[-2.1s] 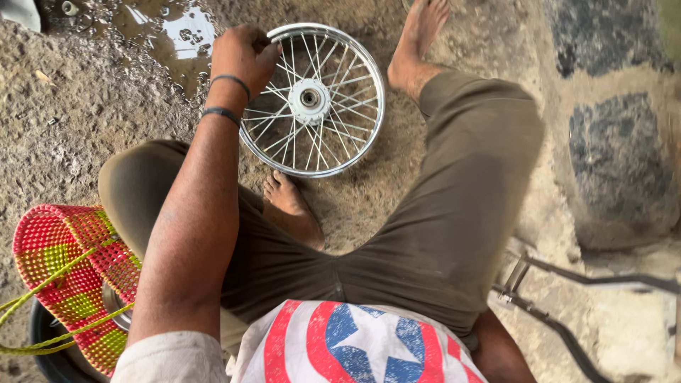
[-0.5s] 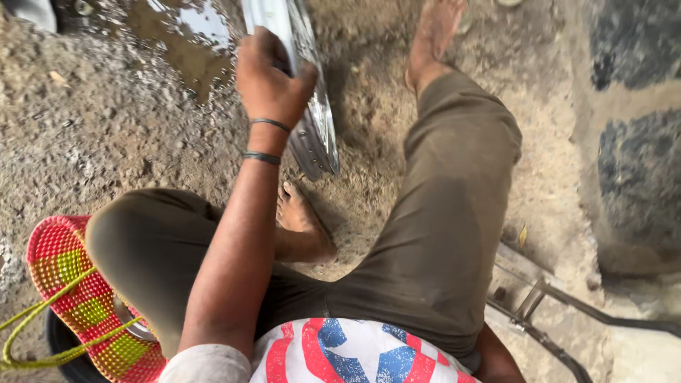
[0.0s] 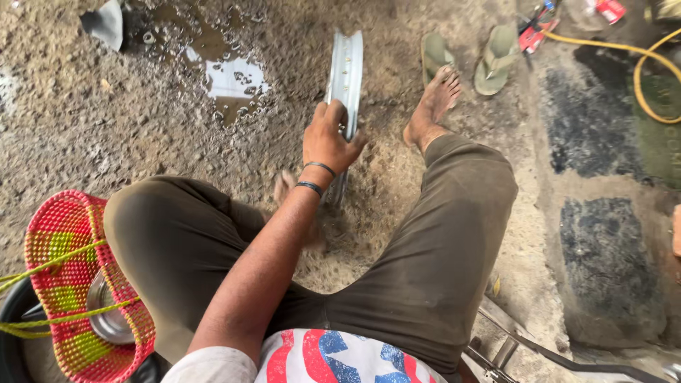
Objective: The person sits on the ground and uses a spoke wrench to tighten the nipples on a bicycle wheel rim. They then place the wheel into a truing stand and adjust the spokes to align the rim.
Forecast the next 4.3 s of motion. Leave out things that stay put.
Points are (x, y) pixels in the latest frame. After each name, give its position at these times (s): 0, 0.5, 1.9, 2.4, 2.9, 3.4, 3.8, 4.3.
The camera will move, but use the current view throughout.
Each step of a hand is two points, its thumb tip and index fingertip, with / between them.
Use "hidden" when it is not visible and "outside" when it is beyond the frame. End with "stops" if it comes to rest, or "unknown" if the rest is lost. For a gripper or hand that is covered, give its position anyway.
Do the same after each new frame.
silver spoked wheel rim with hub: (343, 115) (345, 136) (333, 105) stops
long steel axle rod: hidden hidden (316, 137) (311, 135) (300, 123) (318, 131) (326, 140) (320, 141)
small metal axle nut: hidden (603, 220) hidden (356, 169) hidden hidden hidden hidden
left hand: (360, 132)/(342, 121) (367, 152)/(350, 137) (323, 142)/(326, 130) (326, 140)/(323, 137) (318, 132)/(322, 132) (304, 115)/(329, 121) (308, 119)/(332, 126) (303, 122)/(324, 129)

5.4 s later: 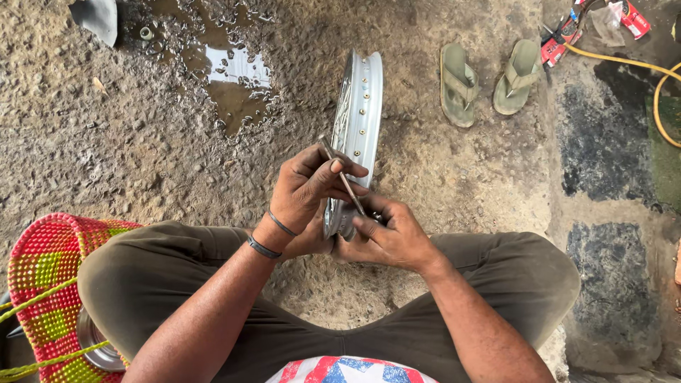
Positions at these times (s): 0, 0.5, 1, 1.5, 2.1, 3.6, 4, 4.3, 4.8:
silver spoked wheel rim with hub: (355, 136) (355, 136) (362, 145) (372, 146) (342, 158) (351, 161) stops
long steel axle rod: (343, 178) (332, 169) (290, 140) (328, 149) (300, 164) (361, 175) (363, 176) (363, 174) (369, 179)
small metal axle nut: hidden (383, 207) hidden hidden hidden (376, 179) (374, 178) (373, 176) hidden
left hand: (335, 162)/(343, 167) (323, 151)/(329, 154) (286, 133)/(281, 139) (321, 149)/(321, 144) (286, 158)/(268, 167) (316, 172)/(315, 168) (315, 175)/(312, 174) stops
right hand: (352, 223)/(348, 214) (358, 209)/(368, 204) (409, 155)/(410, 166) (436, 140)/(426, 151) (353, 195)/(361, 202) (380, 178)/(374, 172) (379, 177)/(372, 172) (379, 173)/(371, 176) (378, 173)/(373, 181)

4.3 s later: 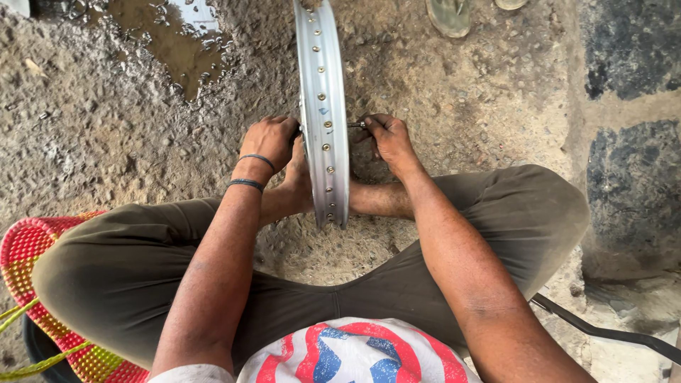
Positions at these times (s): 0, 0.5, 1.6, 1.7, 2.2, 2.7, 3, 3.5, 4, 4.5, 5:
silver spoked wheel rim with hub: (323, 113) (323, 113) (323, 113) (323, 113) (323, 113) (323, 113) (323, 113) (323, 113) (322, 128) (320, 139) (294, 127)
long steel axle rod: (351, 124) (359, 128) (302, 131) (302, 132) (299, 131) (303, 131) (302, 126) (302, 129) (314, 131) (326, 133) (337, 134)
left hand: (294, 132)/(295, 129) (294, 134)/(295, 134) (294, 122)/(292, 138) (294, 123)/(292, 138) (296, 131)/(294, 127) (298, 128)/(295, 127) (298, 126)/(294, 127) (298, 125)/(299, 130) (301, 132)/(299, 126) (303, 149)/(309, 126) (297, 127)/(300, 124)
right hand: (368, 120)/(361, 124) (368, 120)/(364, 129) (367, 121)/(363, 123) (367, 121)/(362, 123) (365, 123)/(360, 126) (366, 120)/(363, 134) (367, 117)/(365, 135) (367, 118)/(361, 129) (367, 123)/(365, 126) (361, 128)/(361, 135) (348, 132)/(354, 139)

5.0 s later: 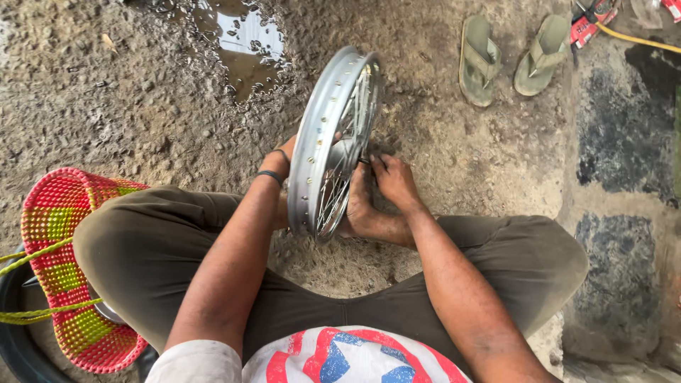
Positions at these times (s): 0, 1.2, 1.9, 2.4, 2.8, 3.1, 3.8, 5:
left hand: (328, 145)/(330, 144) (315, 142)/(324, 144) (312, 133)/(323, 134) (315, 139)/(320, 130) (311, 137)/(317, 132) (321, 143)/(325, 138) (308, 131)/(322, 131) (334, 140)/(334, 142)
right hand: (374, 161)/(377, 169) (367, 168)/(377, 155) (369, 173)/(373, 162) (372, 164)/(375, 165) (372, 146)/(377, 158) (372, 150)/(373, 160) (372, 149)/(377, 149) (376, 152)/(378, 152)

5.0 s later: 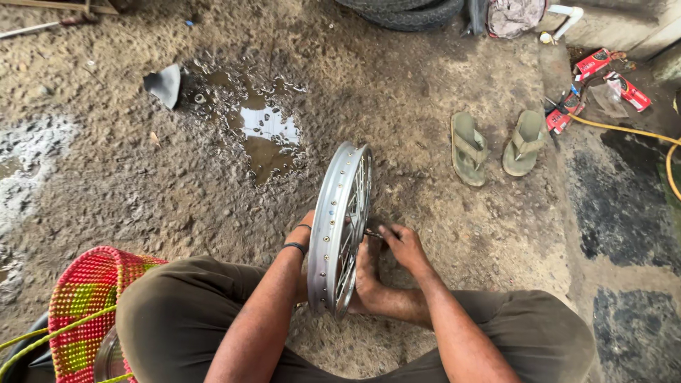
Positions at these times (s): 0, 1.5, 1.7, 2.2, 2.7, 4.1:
silver spoked wheel rim with hub: (339, 229) (361, 230) (361, 232) (350, 228) (348, 228) (336, 221)
right hand: (382, 229)/(383, 230) (376, 246)/(386, 232) (373, 245)/(383, 229) (373, 245)/(379, 232) (374, 246)/(380, 232) (370, 243)/(376, 228)

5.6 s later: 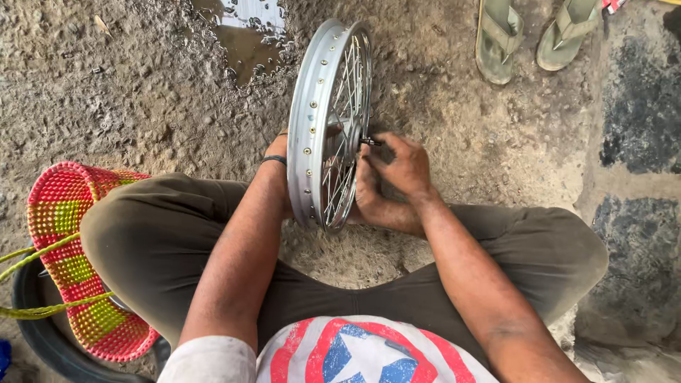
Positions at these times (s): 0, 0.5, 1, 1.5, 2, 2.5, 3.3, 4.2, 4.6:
silver spoked wheel rim with hub: (330, 126) (330, 125) (327, 134) (328, 130) (328, 133) (328, 132) (328, 127) (341, 184) (354, 187)
long steel axle rod: (362, 139) (364, 139) (361, 147) (363, 143) (364, 146) (363, 146) (365, 139) (365, 191) hidden
left hand: (326, 127)/(331, 125) (324, 128)/(330, 125) (315, 129)/(328, 131) (307, 125)/(326, 125) (311, 128)/(327, 128) (305, 125)/(328, 125) (318, 124)/(327, 126) (331, 180)/(329, 174) (328, 192)/(334, 189)
right hand: (367, 153)/(376, 139) (365, 158)/(374, 138) (363, 163)/(373, 144) (366, 159)/(373, 142) (364, 159)/(371, 144) (363, 158)/(369, 142) (364, 154)/(367, 143) (373, 201)/(369, 195) (371, 197)/(370, 194)

